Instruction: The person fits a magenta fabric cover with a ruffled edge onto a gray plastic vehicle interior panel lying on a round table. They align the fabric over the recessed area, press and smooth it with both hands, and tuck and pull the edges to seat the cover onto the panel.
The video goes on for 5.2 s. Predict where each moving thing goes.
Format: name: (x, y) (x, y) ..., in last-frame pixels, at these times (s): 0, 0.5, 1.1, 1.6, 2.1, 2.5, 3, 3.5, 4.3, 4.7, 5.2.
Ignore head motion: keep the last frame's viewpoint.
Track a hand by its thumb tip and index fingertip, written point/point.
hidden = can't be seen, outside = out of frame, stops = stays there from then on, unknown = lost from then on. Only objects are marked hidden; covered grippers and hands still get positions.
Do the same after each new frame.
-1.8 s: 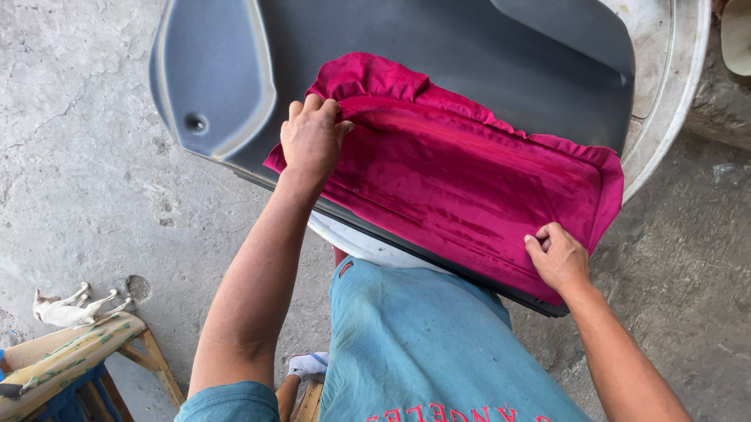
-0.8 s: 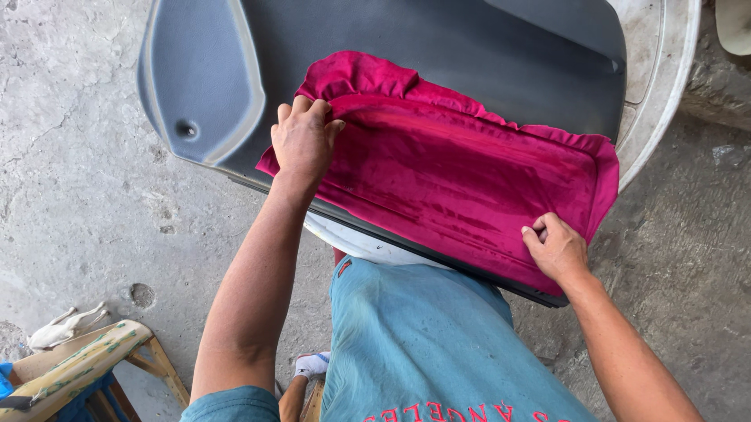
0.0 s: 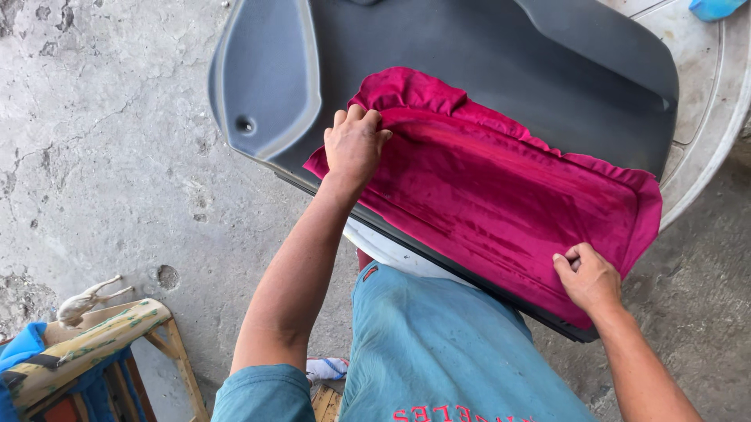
magenta fabric cover: (487, 193) (491, 200) (477, 178) (463, 172) (458, 166) (457, 166) (455, 163) (455, 165) (448, 164) stops
left hand: (389, 136)/(377, 126) (388, 131)/(374, 121) (404, 117)/(407, 107) (431, 115)/(433, 104) (425, 113)/(430, 103) (427, 114)/(435, 104) (424, 115)/(418, 100) (428, 116)/(416, 94) (422, 110)/(406, 91) (423, 112)/(411, 96) (423, 113)/(410, 97)
right hand: (555, 257)/(571, 259) (551, 252)/(567, 253) (500, 181)/(506, 165) (452, 131)/(452, 109) (438, 123)/(443, 105) (437, 123)/(442, 106) (430, 123)/(435, 105) (430, 121)/(434, 101) (417, 111)/(418, 97) (421, 118)/(421, 99) (420, 118)/(420, 99)

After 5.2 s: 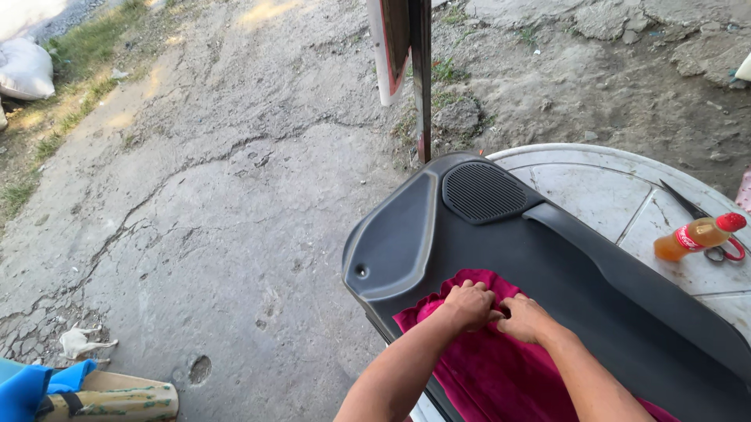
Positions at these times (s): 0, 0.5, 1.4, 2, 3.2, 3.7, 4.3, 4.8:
magenta fabric cover: (518, 379) (517, 376) (512, 376) (510, 373) (511, 375) (534, 391) (534, 394) (556, 417)
left hand: (501, 320)/(492, 302) (504, 320)/(490, 305) (499, 319)/(492, 304) (501, 322)/(491, 305) (498, 315)/(488, 310) (484, 309)/(484, 296) (485, 315)/(488, 310) (490, 323)/(482, 312)
right hand: (498, 323)/(501, 307) (499, 301)/(509, 292) (494, 291)/(503, 289) (507, 293)/(510, 276) (488, 327)/(497, 311) (474, 330)/(486, 307) (484, 332)/(496, 310) (496, 306)/(507, 303)

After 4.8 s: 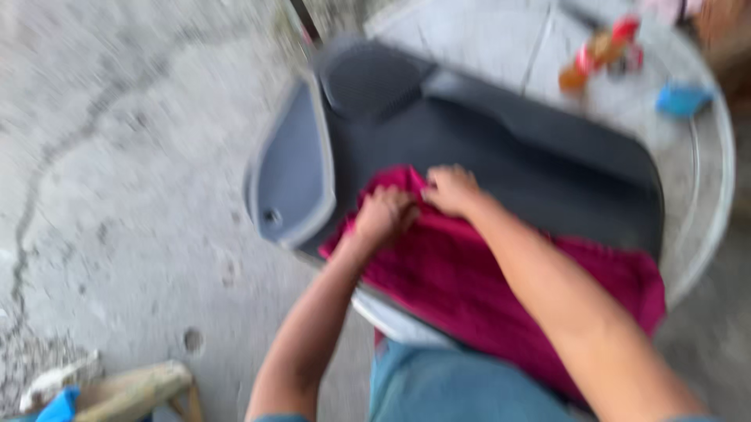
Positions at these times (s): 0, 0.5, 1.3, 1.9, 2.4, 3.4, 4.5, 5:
magenta fabric cover: (493, 272) (486, 267) (486, 268) (482, 273) (493, 273) (481, 273) (471, 269) (473, 270)
left hand: (417, 212)/(408, 204) (394, 223)/(391, 206) (420, 225)/(415, 199) (422, 238)/(418, 200) (408, 240)/(419, 201) (394, 238)/(384, 205) (376, 235)/(365, 218) (370, 239)/(366, 219)
right hand: (418, 194)/(429, 186) (419, 191)/(430, 195) (418, 198)/(429, 191) (434, 214)/(430, 201) (427, 232)/(429, 207) (419, 229)/(427, 205) (386, 233)/(394, 214) (398, 223)/(396, 215)

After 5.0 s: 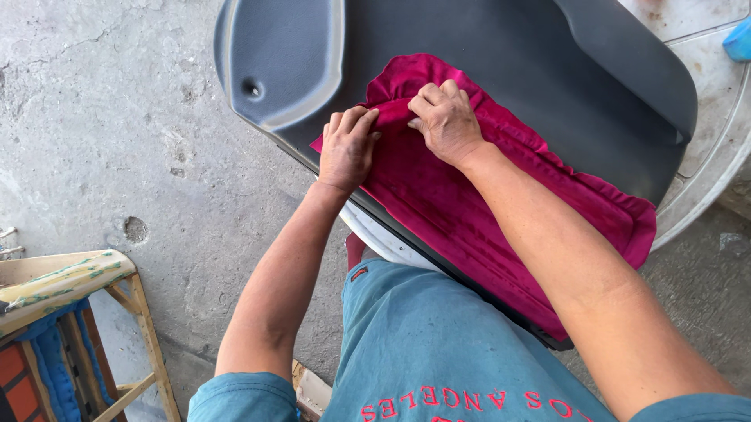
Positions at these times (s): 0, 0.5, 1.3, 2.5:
left hand: (377, 136)/(377, 111) (363, 148)/(372, 115) (393, 153)/(375, 107) (390, 132)/(375, 112)
right hand: (412, 124)/(413, 114) (422, 124)/(415, 107) (407, 142)/(421, 100) (403, 130)/(423, 109)

